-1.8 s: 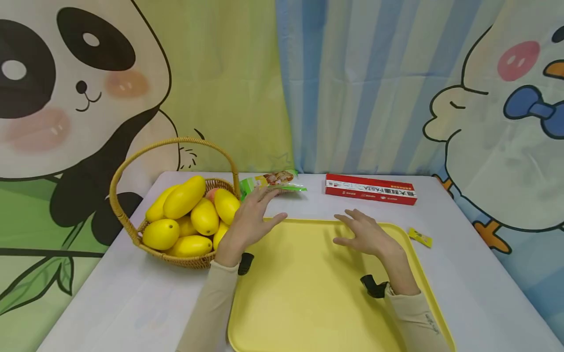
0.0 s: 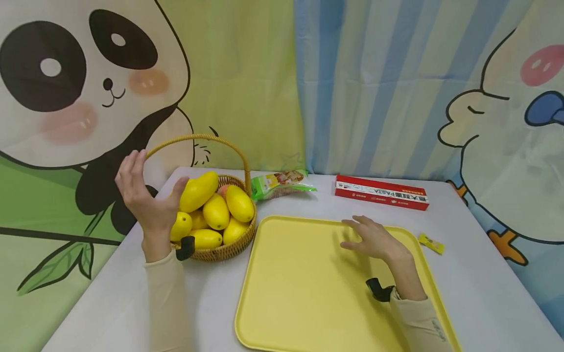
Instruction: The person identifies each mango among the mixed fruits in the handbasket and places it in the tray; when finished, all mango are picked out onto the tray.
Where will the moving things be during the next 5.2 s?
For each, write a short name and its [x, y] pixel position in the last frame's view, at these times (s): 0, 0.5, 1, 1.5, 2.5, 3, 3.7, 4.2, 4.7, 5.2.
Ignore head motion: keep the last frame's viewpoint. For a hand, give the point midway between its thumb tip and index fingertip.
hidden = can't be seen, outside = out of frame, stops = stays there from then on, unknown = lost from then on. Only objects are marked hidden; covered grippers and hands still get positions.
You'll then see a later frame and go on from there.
left hand: [162, 164] [131, 160] [138, 176] stops
right hand: [340, 234] [341, 235] [339, 238] [337, 239] [316, 230] [279, 213] [234, 211] [228, 212] [227, 210] [229, 207]

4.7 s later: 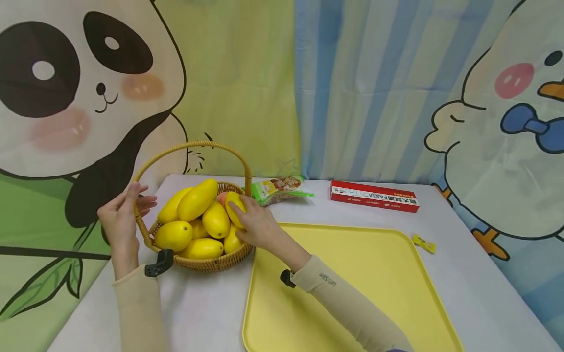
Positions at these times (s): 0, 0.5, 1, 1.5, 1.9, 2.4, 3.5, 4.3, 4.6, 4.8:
yellow mango: [236, 209] [236, 208] [234, 208] [242, 202] [256, 206] [276, 220] [276, 234] stops
right hand: [229, 217] [231, 214] [232, 213] [240, 206] [252, 212] [272, 224] [273, 237] stops

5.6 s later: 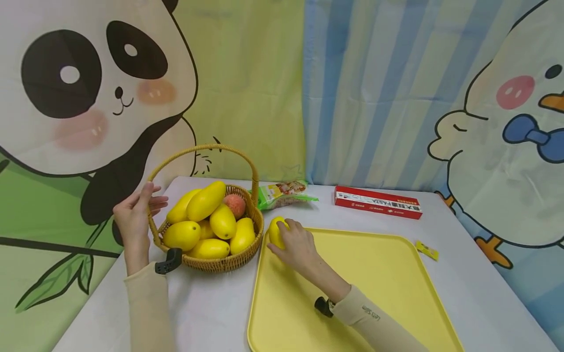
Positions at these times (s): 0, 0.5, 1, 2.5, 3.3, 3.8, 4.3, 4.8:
right hand: [271, 235] [250, 234] [229, 230] [213, 225] [211, 222] [213, 221] [218, 221] [222, 223]

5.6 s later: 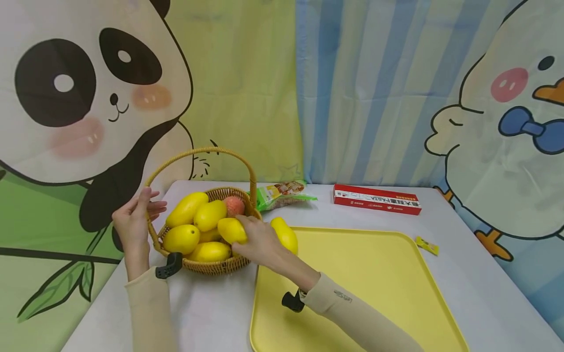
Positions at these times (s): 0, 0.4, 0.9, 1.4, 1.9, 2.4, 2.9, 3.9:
yellow mango: [234, 231] [246, 228] [271, 223] [292, 223] [304, 228] [302, 234] [300, 238] [297, 241]
right hand: [232, 230] [246, 227] [271, 223] [292, 223] [304, 228] [301, 237] [298, 241] [292, 246]

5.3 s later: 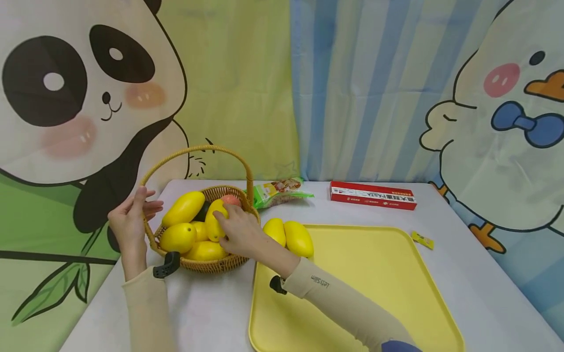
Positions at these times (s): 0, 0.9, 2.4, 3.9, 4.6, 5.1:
yellow mango: [216, 220] [216, 217] [220, 219] [260, 234] [318, 229] [327, 233]
right hand: [215, 226] [207, 232] [214, 231] [259, 243] [316, 237] [326, 241]

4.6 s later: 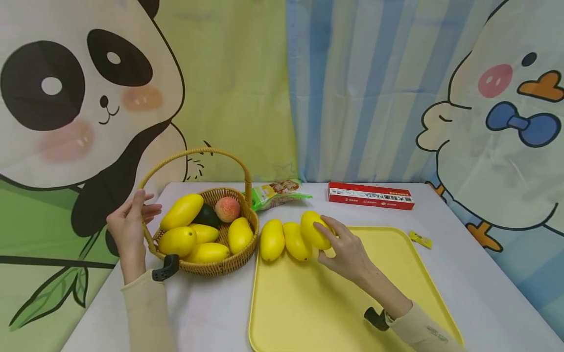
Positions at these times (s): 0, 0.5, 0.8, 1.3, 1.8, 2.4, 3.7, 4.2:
yellow mango: [316, 230] [326, 234] [326, 235] [324, 240] stops
right hand: [315, 238] [325, 241] [325, 242] [322, 246] [317, 250] [316, 250] [261, 242] [236, 235]

